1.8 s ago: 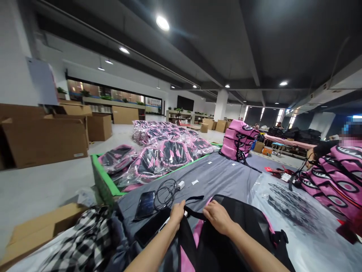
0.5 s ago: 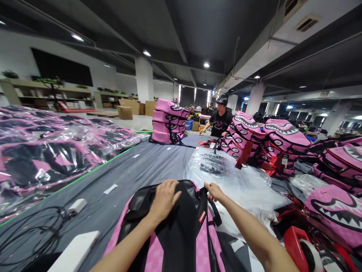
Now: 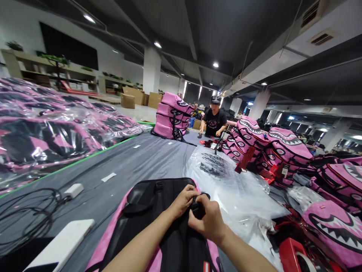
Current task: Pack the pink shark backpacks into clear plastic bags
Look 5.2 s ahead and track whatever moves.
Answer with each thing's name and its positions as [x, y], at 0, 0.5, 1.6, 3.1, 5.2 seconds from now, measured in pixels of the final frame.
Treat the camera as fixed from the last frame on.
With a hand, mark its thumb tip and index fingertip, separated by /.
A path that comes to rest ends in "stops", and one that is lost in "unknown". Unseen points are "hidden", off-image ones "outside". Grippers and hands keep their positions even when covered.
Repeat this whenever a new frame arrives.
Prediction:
pink and black shark backpack: [158, 230] hidden [167, 235] [174, 220] [159, 240]
left hand: [197, 197]/[200, 200] [213, 207]/[216, 202] [153, 250]/[153, 246] [173, 209]/[164, 196] [165, 248]/[169, 227]
right hand: [192, 213]/[194, 209] [207, 209]/[212, 207] [173, 189]/[178, 175] [165, 199]/[174, 189] outside

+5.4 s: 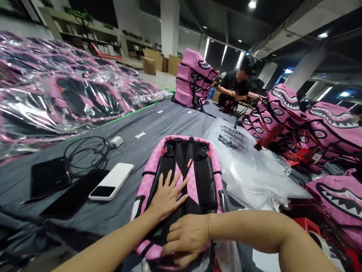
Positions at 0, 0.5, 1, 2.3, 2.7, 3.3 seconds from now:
pink and black shark backpack: [180, 193] [188, 209] [227, 204] [208, 174] hidden hidden
clear plastic bag: [244, 157] [244, 157] [244, 157] [238, 152] [203, 171] [201, 189]
left hand: [187, 194]/[188, 178] [185, 210]/[188, 192] unknown
right hand: outside/[167, 261] [166, 259]/[169, 249] [191, 179]/[194, 168] [211, 144]/[212, 144] [187, 193]/[190, 192] [180, 202]/[185, 193]

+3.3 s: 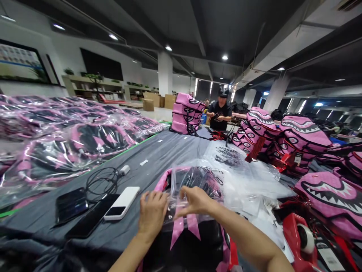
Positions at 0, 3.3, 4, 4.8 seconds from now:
clear plastic bag: [195, 193] [181, 201] [178, 199] [184, 197]
left hand: [166, 200]/[170, 195] [125, 245]/[121, 249] [193, 214]/[194, 213] [217, 229]/[212, 223]
right hand: [180, 207]/[183, 200] [234, 211]/[231, 211] [232, 244]/[232, 249] [230, 231]/[224, 218]

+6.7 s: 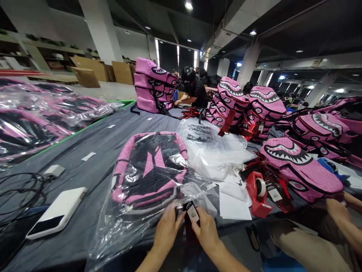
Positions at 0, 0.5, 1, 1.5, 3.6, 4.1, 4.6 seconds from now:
clear plastic bag: [147, 185] [149, 183] [148, 182] [149, 182] [157, 188] [154, 196] [161, 193]
left hand: [184, 210]/[181, 201] [180, 216]/[190, 214] [184, 216]/[193, 216] [184, 220]/[191, 223] unknown
right hand: [195, 218]/[191, 215] [196, 220]/[190, 210] [193, 226]/[191, 223] [207, 215]/[199, 206] [212, 208]/[215, 213] [223, 211]/[224, 213] [229, 219]/[230, 219]

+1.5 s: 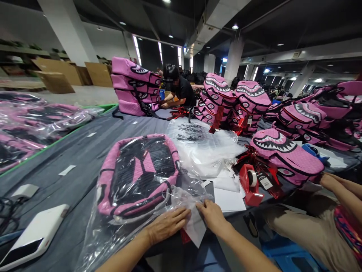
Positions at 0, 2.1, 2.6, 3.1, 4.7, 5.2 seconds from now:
clear plastic bag: [139, 189] [149, 195] [147, 203] [154, 199] [144, 192] [146, 188]
right hand: [203, 213]/[195, 205] [208, 205]/[211, 209] [218, 206]/[219, 208] [224, 213]/[226, 212] [214, 194]/[210, 197] [207, 185]/[206, 189]

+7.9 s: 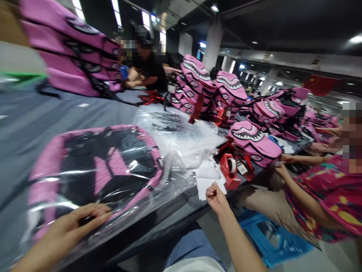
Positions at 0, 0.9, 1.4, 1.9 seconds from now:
clear plastic bag: hidden [107, 182] [112, 184] [116, 181]
right hand: [214, 178]/[216, 188] [138, 199]/[143, 187] [128, 218]/[140, 198] [235, 173]/[237, 174]

